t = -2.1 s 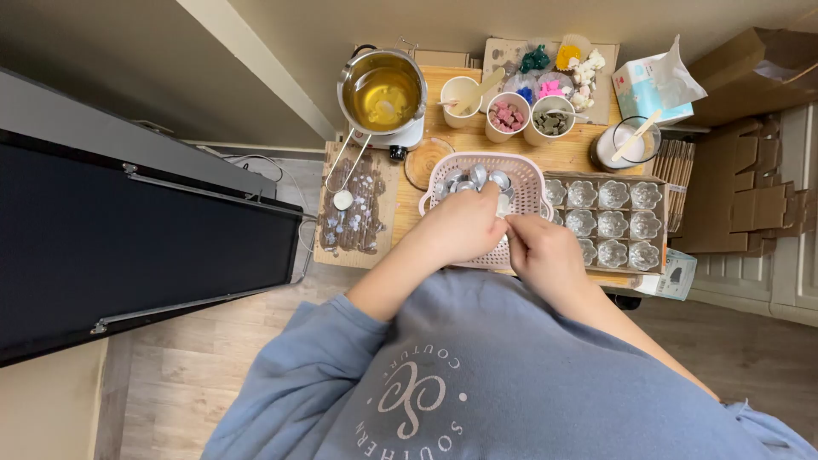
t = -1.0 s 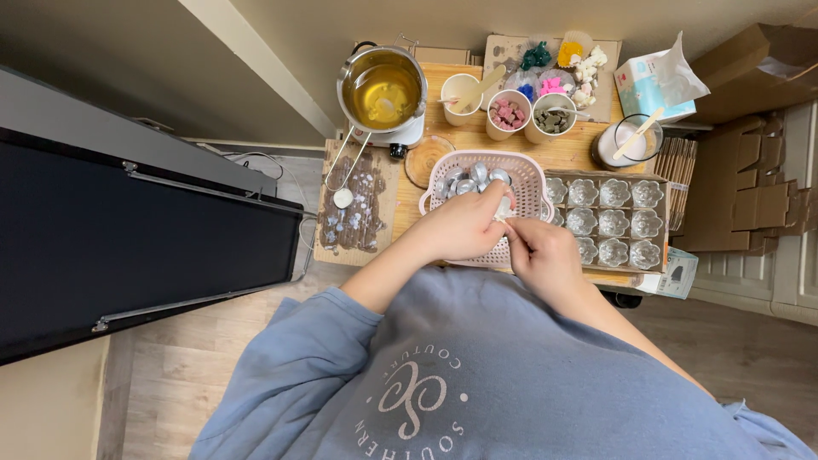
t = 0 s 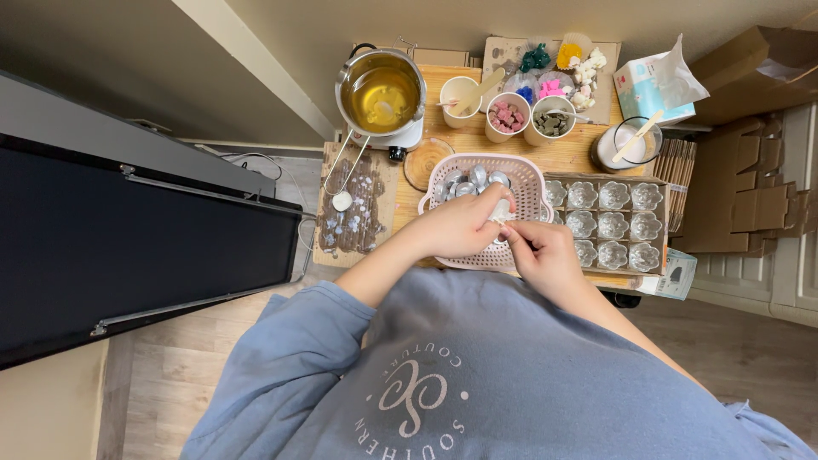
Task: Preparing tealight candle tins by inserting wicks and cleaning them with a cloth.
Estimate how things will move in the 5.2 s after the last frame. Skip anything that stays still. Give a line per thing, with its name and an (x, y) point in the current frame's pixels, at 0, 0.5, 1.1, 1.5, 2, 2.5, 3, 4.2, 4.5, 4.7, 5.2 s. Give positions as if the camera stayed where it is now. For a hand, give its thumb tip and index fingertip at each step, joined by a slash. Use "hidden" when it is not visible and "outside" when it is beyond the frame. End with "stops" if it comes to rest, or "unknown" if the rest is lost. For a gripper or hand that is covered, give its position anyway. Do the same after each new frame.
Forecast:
aluminium tealight tin: (498, 211) (498, 210) (491, 200) (486, 196) (439, 172) (355, 199) (320, 198) (311, 181) (323, 115) (362, 80) (362, 80)
white wax disc: (501, 211) (500, 212) (497, 199) (503, 185) (465, 133) (389, 95) (382, 91) hidden hidden hidden hidden
wooden craft stick: (501, 224) (502, 222) (503, 216) (514, 198) (479, 141) (396, 91) (391, 86) (384, 73) (397, 62) (418, 72) (439, 82)
left hand: (497, 224)/(508, 204) (494, 220)/(510, 203) (494, 225)/(512, 189) (495, 222)/(500, 178) (455, 192)/(454, 166) (377, 211)/(363, 190) (342, 208)/(329, 188) (332, 193)/(317, 164) (341, 131)/(327, 88) (361, 91)/(357, 68) (364, 81)/(375, 67)
right hand: (504, 231)/(503, 227) (505, 230)/(503, 227) (512, 218)/(507, 218) (520, 207)/(508, 212) (485, 151)/(479, 145) (413, 98)/(402, 89) (411, 87)/(390, 88) (392, 76)/(408, 69) (408, 63)/(425, 60) (425, 76)/(438, 75) (460, 92)/(455, 84)

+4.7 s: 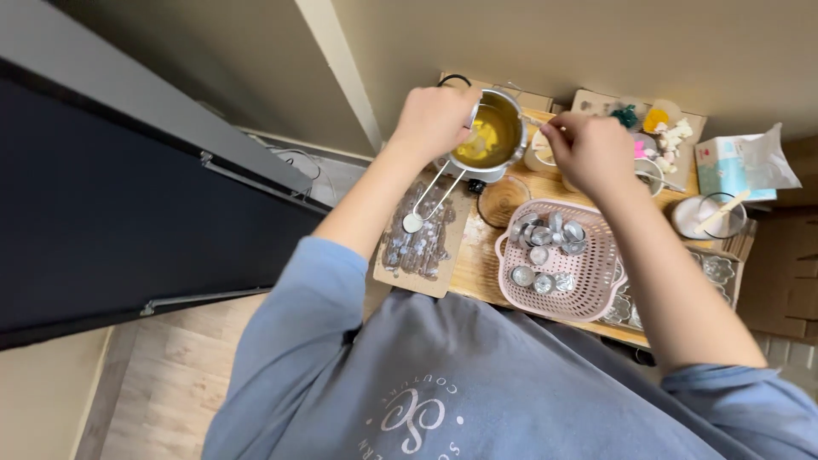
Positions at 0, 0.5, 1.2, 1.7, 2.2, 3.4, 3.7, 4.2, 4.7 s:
aluminium tealight tin: (472, 115) (476, 118) (484, 122) (483, 123) (479, 123) hidden hidden (491, 113) (531, 241)
wooden craft stick: (533, 121) (551, 136) (498, 135) (500, 127) (491, 141) (516, 122) (522, 121) (521, 138) (559, 147)
left hand: (467, 126)/(469, 103) (467, 114)/(481, 104) (491, 149)/(503, 109) (489, 146)/(498, 108) (477, 143)/(491, 106) (475, 113)/(472, 112) (467, 122)/(465, 120) (506, 133)/(481, 102) (543, 261)/(535, 229)
right hand: (541, 128)/(551, 129) (571, 151)/(566, 141) (529, 152)/(515, 138) (529, 138)/(520, 129) (515, 143)/(509, 143) (537, 132)/(538, 130) (539, 129)/(541, 130) (533, 147)/(544, 153) (572, 157)/(574, 159)

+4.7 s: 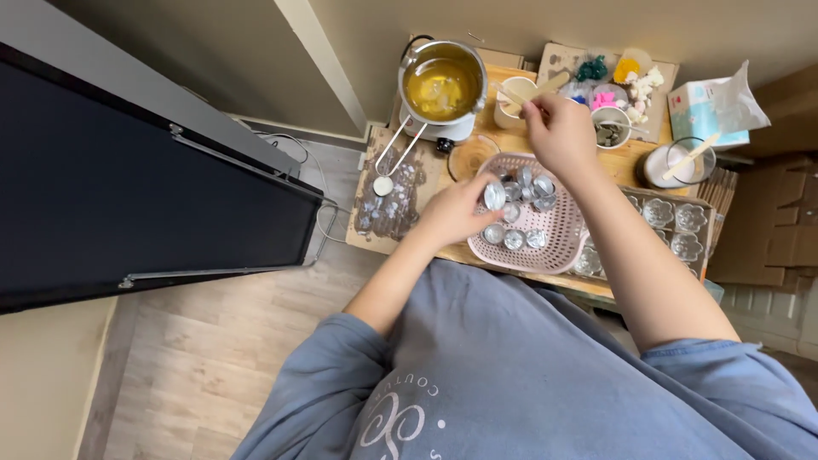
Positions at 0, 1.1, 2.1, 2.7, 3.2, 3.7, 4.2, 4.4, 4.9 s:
wooden craft stick: (513, 96) (556, 174) (478, 174) (626, 157) (616, 216) (623, 218) (597, 218) (600, 217) (572, 231)
tealight tin with white wax: (382, 185) (382, 185) (415, 211) (537, 208) (573, 204) (594, 201) (581, 206) (579, 204) (567, 220)
left hand: (504, 214)/(495, 183) (520, 247)/(521, 229) (433, 222)/(416, 198) (577, 245)/(576, 172) (605, 214)/(597, 189) (599, 204)/(607, 180) (573, 207)/(588, 190) (578, 211)/(590, 190) (555, 219)/(568, 205)
right hand: (525, 105)/(529, 108) (571, 188)/(559, 199) (493, 191)/(488, 207) (629, 185)/(607, 207) (648, 241)/(633, 228) (653, 232)/(649, 226) (624, 234)/(610, 233) (627, 226)/(624, 243) (589, 243)/(582, 242)

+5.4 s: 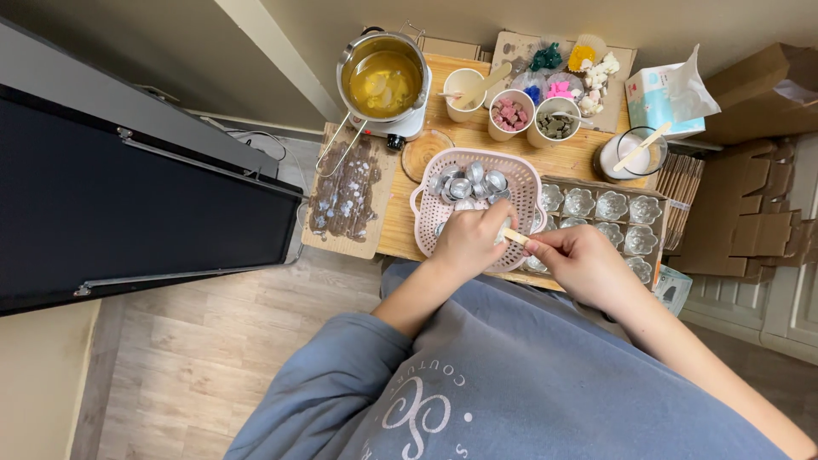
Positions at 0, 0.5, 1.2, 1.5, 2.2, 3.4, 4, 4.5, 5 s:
wooden craft stick: (516, 238) (514, 252) (518, 227) (513, 239) (510, 245) (513, 264) (507, 241) (501, 244) (503, 249)
tealight tin with white wax: (502, 231) (505, 227) (509, 220) (504, 230) hidden (497, 240) (489, 231) (486, 233) (487, 240)
left hand: (509, 233)/(509, 220) (503, 244)/(510, 236) (513, 225)/(514, 207) (508, 230)/(510, 216) (501, 233)/(507, 223) (500, 255)/(510, 240) (499, 241)/(501, 224) (485, 237)/(492, 220) (486, 231)/(492, 227)
right hand: (531, 248)/(526, 247) (526, 262)/(521, 269) (531, 240)/(525, 252) (529, 251)/(523, 273) (522, 253)/(533, 278) (515, 269)/(487, 274) (523, 255)/(511, 268) (522, 254)/(520, 272) (520, 254)/(520, 277)

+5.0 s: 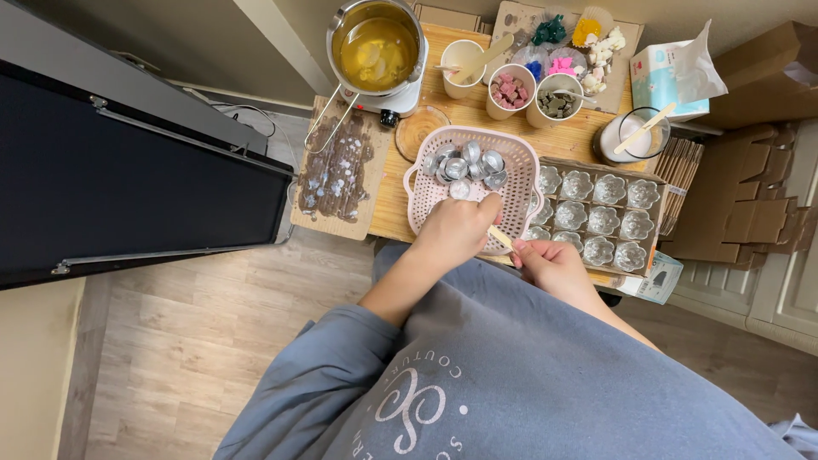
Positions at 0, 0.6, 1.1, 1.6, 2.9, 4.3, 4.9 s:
wooden craft stick: (501, 238) (496, 246) (497, 249) (500, 251) (504, 247) (497, 258) (493, 259)
left hand: (484, 219)/(491, 215) (484, 243)/(491, 230) (485, 244)/(492, 230) (488, 246)/(495, 234) (490, 245)/(500, 220) (483, 254)/(494, 243) (479, 255)/(492, 246)
right hand: (518, 243)/(517, 267) (513, 253)/(511, 275) (512, 257)/(512, 280) (516, 260)/(514, 281) (526, 258)/(510, 270) (509, 268)/(507, 288) (505, 267)/(507, 290)

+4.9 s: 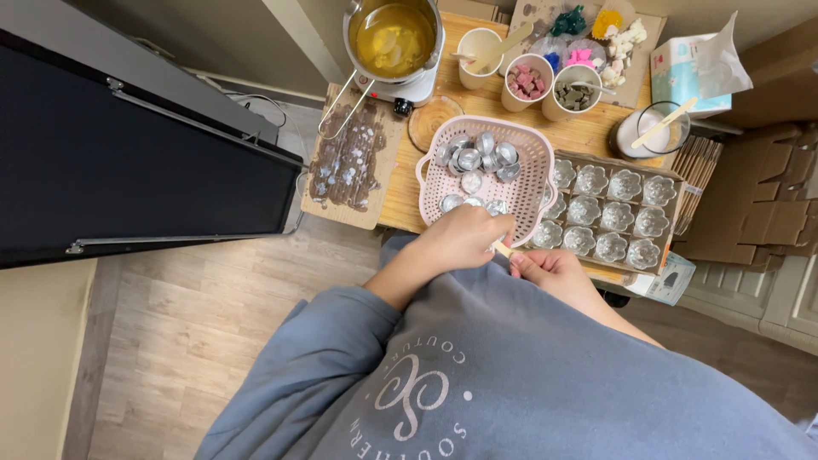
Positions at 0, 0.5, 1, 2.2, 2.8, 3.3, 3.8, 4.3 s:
wooden craft stick: (504, 250) (505, 248) (512, 224) (494, 162) (496, 175) (500, 172) (522, 158) (509, 166)
tealight tin with white wax: hidden (502, 241) (504, 219) (484, 160) (486, 175) hidden hidden hidden
left hand: (490, 245)/(504, 237) (500, 246)/(511, 236) (510, 228)/(513, 217) (490, 178)/(494, 149) (474, 167)/(485, 155) (484, 165)/(487, 157) (492, 147)/(493, 140) (482, 174)/(496, 156)
right hand: (515, 259)/(516, 282) (518, 255)/(518, 277) (517, 232)/(521, 243) (501, 169)/(509, 175) (509, 180)/(505, 191) (507, 171)/(509, 190) (521, 149)/(521, 167) (517, 166)/(523, 175)

